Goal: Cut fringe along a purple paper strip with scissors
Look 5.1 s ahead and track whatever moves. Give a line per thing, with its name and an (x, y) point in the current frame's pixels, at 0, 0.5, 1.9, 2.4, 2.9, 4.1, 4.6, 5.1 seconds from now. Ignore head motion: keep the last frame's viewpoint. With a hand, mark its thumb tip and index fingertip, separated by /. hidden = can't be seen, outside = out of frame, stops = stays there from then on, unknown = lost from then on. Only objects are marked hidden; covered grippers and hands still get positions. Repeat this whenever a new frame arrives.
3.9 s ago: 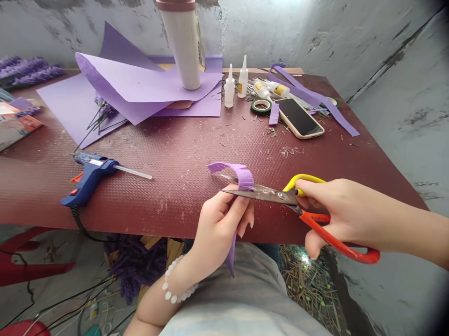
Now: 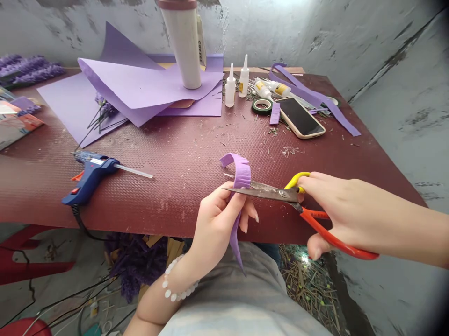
red and yellow handled scissors: (296, 200) (294, 202) hidden (301, 207) (306, 207) (298, 204) (302, 208) hidden
fringed purple paper strip: (240, 193) (244, 194) (254, 201) (249, 198) (235, 192) (243, 194) (245, 197) (246, 197)
left hand: (248, 186)/(251, 204) (253, 188)/(256, 211) (255, 189)/(269, 210) (251, 187)/(266, 206) (246, 186)/(244, 208) (252, 190)/(248, 213) (249, 191)/(265, 209) (250, 190)/(264, 209)
right hand: (294, 249)/(290, 204) (294, 241)/(298, 212) unknown

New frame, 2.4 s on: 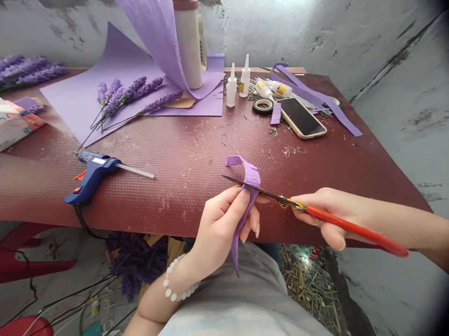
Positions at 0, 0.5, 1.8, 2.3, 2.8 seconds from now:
fringed purple paper strip: (250, 198) (236, 191) (245, 193) (246, 197) (247, 197)
left hand: (252, 186)/(267, 206) (247, 186)/(245, 208) (253, 190)/(249, 212) (251, 190)/(266, 208) (252, 189)/(265, 209)
right hand: (301, 246)/(318, 228) (311, 245)/(313, 226) (300, 229)/(297, 220) (307, 239)/(319, 228) unknown

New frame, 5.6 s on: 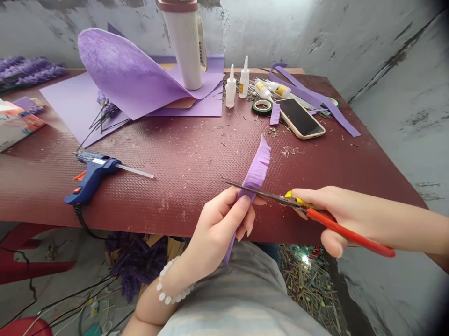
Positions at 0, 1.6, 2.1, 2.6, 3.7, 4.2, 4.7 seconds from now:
fringed purple paper strip: (246, 193) (249, 197) (248, 195) (242, 190) (246, 194) (249, 197) (238, 189)
left hand: (252, 191)/(262, 207) (253, 191)/(267, 210) (252, 189)/(266, 206) (248, 190)/(252, 207) (248, 190)/(262, 207) (253, 193)/(267, 212) (246, 187)/(242, 209)
right hand: (302, 241)/(310, 225) (308, 247)/(318, 228) (302, 235)/(314, 231) (303, 256)/(305, 221) (305, 243)/(315, 228) (302, 238)/(313, 232) (297, 250)/(294, 213)

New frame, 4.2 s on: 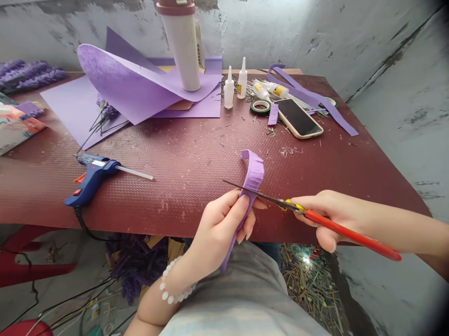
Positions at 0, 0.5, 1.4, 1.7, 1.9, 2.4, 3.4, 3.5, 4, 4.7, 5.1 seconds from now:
red and yellow handled scissors: (300, 210) (293, 203) (291, 203) (293, 203) (293, 203) (292, 203) (287, 194) (287, 193) (289, 191) (286, 189) (285, 192)
fringed purple paper strip: (248, 197) (237, 189) (238, 189) (239, 189) (239, 189) (240, 189) (237, 188) (238, 188) (239, 183) (234, 191) (231, 198)
left hand: (251, 193)/(266, 212) (244, 187)/(241, 209) (247, 188)/(241, 210) (247, 188)/(248, 206) stops
right hand: (301, 237)/(312, 231) (296, 249)/(293, 213) (293, 223)/(294, 213) (292, 220)/(290, 219) (290, 220)/(292, 219) (290, 220)/(294, 220) (284, 205)/(284, 207) (284, 207)/(283, 206) (286, 206)/(285, 205) (278, 206)/(286, 204) (276, 210)/(282, 202)

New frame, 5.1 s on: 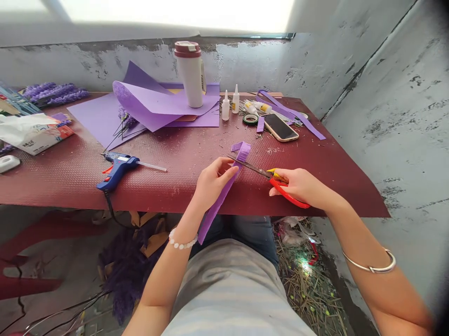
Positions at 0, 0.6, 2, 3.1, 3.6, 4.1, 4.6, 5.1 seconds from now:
red and yellow handled scissors: (270, 177) (271, 183) (276, 193) (259, 217) (268, 227) (267, 232) (263, 227) (261, 225)
fringed purple paper strip: (229, 182) (229, 183) (236, 176) (242, 179) (243, 193) (243, 191) (245, 188) (248, 187)
left hand: (237, 168)/(236, 165) (241, 173)/(238, 176) (242, 175)/(239, 185) (245, 185)/(235, 197) (245, 199)/(242, 210) (246, 196)/(238, 208) (248, 192)/(237, 202) (243, 187)/(234, 200)
right hand: (264, 190)/(269, 187) (265, 201)/(271, 189) (271, 222)/(281, 204) (254, 231)/(255, 238) (248, 273)/(274, 238) (250, 263)/(266, 244) (251, 233)/(263, 245) (251, 228)/(262, 245)

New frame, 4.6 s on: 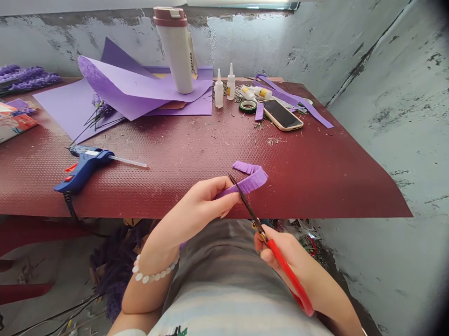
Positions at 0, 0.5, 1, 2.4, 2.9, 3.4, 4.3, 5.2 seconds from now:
red and yellow handled scissors: (263, 234) (260, 232) (256, 229) (255, 228) (255, 227) (255, 227) hidden (257, 228)
left hand: (244, 193)/(230, 205) (238, 186)/(226, 203) (242, 184)/(227, 198) (242, 182)/(229, 196) (242, 182)/(228, 195) (242, 181)/(230, 194) (243, 187)/(233, 198) (239, 193)/(230, 204)
right hand: (248, 244)/(263, 256) (248, 238)/(262, 255) (252, 237)/(262, 254) (257, 247)/(252, 249) (259, 250)/(253, 251) (261, 249)/(252, 251) unknown

